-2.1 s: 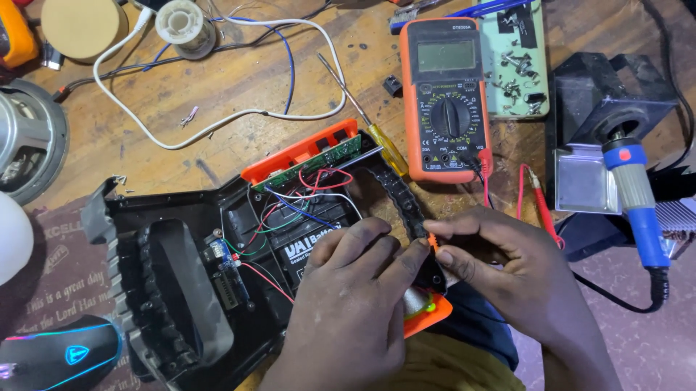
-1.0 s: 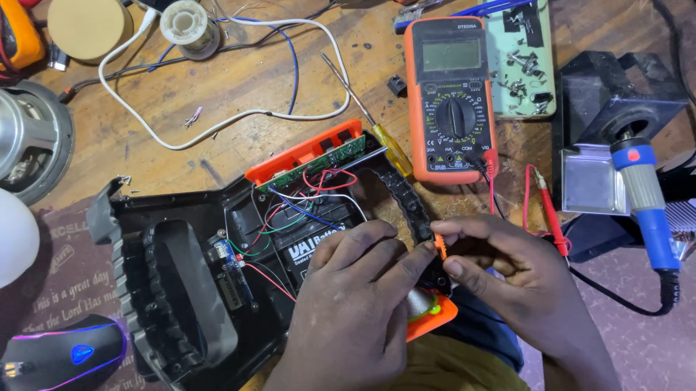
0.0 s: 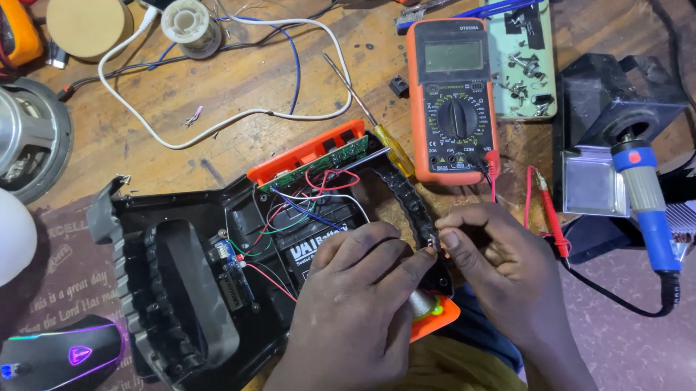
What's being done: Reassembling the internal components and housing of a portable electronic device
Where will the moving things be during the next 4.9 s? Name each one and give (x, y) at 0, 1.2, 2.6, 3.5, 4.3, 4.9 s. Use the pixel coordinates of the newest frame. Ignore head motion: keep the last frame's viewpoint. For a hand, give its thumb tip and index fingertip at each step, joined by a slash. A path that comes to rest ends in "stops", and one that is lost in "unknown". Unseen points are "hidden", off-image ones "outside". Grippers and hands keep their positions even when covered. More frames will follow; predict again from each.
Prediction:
right hand: (447, 233)/(441, 229) (450, 259)/(442, 232) (454, 263)/(443, 225) (452, 262)/(440, 235) (450, 257)/(440, 228) (451, 255)/(441, 226)

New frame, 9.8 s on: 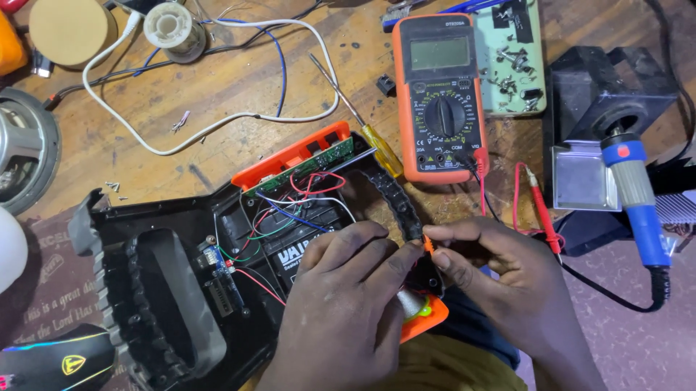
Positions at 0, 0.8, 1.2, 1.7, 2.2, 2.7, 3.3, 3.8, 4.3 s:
right hand: (438, 255)/(428, 235) (436, 260)/(432, 231) (437, 259)/(430, 237) (437, 273)/(431, 251) (437, 282)/(430, 245) (433, 273)/(426, 249) (436, 274)/(428, 243) (435, 271)/(427, 241) (431, 260)/(426, 233)

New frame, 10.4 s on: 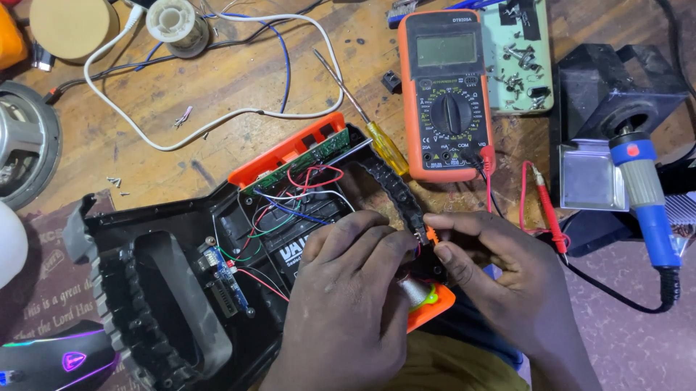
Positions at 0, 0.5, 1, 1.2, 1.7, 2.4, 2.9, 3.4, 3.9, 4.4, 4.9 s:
black and orange housing half with battery: (337, 230) (337, 230) (337, 230) (338, 231) (338, 230) (339, 231) (339, 229) (336, 227) (334, 228) (337, 246) (337, 246)
left hand: (399, 292)/(415, 243) (399, 289)/(417, 248) (399, 286)/(416, 254) (398, 294)/(419, 246) (398, 290)/(419, 247) (398, 288)/(423, 242) (404, 280)/(424, 235) (404, 283)/(420, 233) (405, 286)/(422, 237) (414, 325)/(421, 311) outside/(41, 352)
right hand: (440, 250)/(430, 221) (440, 249)/(429, 221) (440, 247)/(430, 220) (441, 248)/(428, 221) (440, 248)/(427, 221) (438, 247)/(429, 222) (442, 247)/(431, 221) (440, 251)/(430, 218) (444, 253)/(434, 219) (468, 251)/(461, 212) (420, 357)/(388, 333)

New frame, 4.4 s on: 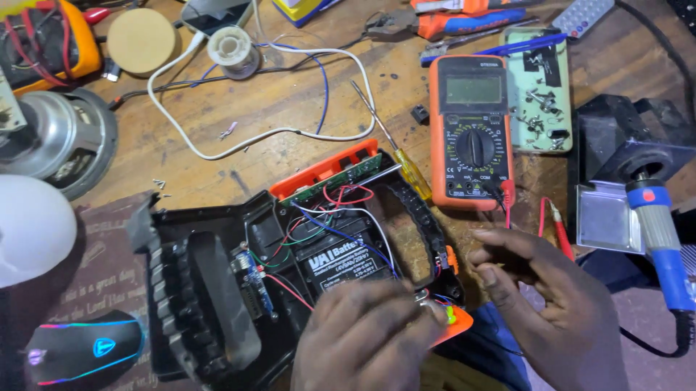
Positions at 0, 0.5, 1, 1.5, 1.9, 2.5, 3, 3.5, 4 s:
black housing cover half with handle: (212, 288) (212, 288) (213, 304) (236, 285) (336, 268) (368, 263) (368, 265) (272, 310) (278, 298)
black and orange housing half with battery: (364, 247) (364, 247) (364, 247) (364, 247) (364, 247) (364, 247) (364, 247) (364, 247) (374, 271)
left hand: (439, 330)/(445, 320) (86, 359)/(106, 323) (184, 352)/(198, 310) (185, 337)/(202, 292) (231, 331)/(237, 262) (295, 313)/(271, 243) (300, 305)/(278, 244) (243, 298)/(327, 255) (231, 269)/(291, 228)
right hand: (486, 273)/(482, 236) (441, 363)/(412, 338) outside/(207, 364) outside/(240, 304) (471, 375)/(430, 248) (501, 304)/(469, 238) (498, 298)/(463, 247) (434, 366)/(380, 346) (368, 212)/(354, 198)

